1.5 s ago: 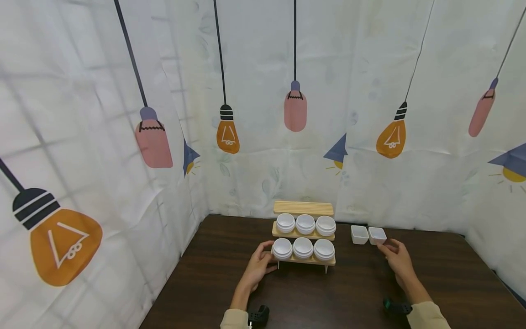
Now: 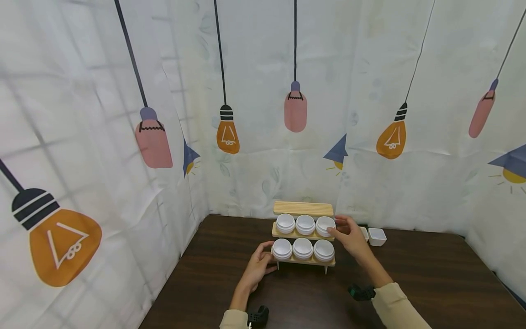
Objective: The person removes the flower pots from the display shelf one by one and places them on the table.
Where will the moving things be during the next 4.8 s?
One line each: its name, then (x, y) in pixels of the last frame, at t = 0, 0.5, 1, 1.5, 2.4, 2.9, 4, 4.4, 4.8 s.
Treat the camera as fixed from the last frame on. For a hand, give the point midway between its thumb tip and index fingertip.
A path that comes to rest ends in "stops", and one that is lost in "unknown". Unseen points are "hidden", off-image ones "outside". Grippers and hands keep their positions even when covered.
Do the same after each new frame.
round white flower pot: (325, 226) (326, 226) (325, 226) (325, 226) (331, 226) (332, 227) (338, 228) (341, 228) (344, 229)
right hand: (325, 223) (320, 225) (319, 226) (320, 226) (325, 227) (326, 227) (331, 227) (335, 228) (339, 229)

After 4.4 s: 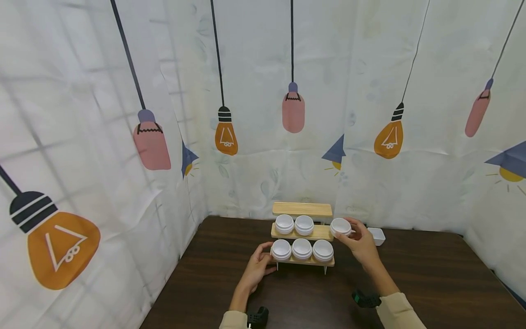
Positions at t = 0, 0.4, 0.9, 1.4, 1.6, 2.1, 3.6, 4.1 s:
round white flower pot: (340, 228) (343, 229) (346, 231) (348, 234) (349, 235) (354, 238) (361, 244) (361, 246)
right hand: (334, 228) (338, 229) (340, 231) (342, 233) (344, 234) (348, 236) (356, 244) (356, 247)

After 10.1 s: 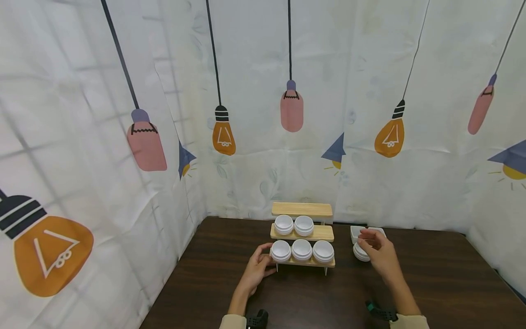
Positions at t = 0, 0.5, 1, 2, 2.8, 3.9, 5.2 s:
right hand: (354, 236) (335, 237) (317, 233) (299, 225) stops

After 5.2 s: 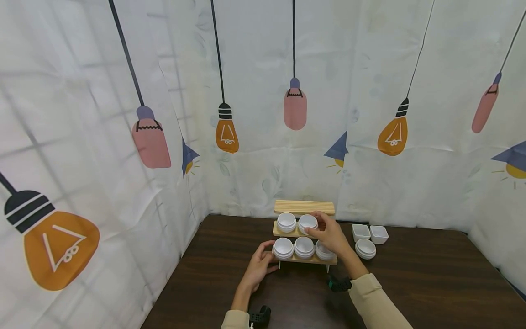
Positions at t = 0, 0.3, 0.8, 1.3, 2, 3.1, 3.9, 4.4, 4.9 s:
round white flower pot: (307, 224) (308, 225) (310, 225) (313, 224) (318, 227) (326, 233) (335, 235) (339, 235) (344, 235)
right hand: (301, 223) (302, 224) (303, 223) (306, 224) (310, 228) (320, 234) (328, 235) (332, 236) (339, 236)

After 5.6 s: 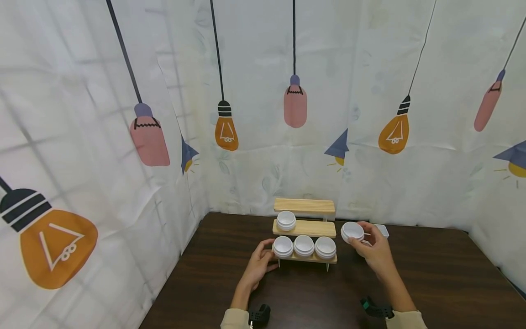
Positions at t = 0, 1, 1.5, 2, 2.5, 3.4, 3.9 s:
round white flower pot: (353, 232) (369, 231) (374, 232) (378, 233) (380, 233) (387, 236) (389, 238)
right hand: (347, 233) (365, 231) (370, 232) (374, 233) (377, 234) (384, 237) (387, 240)

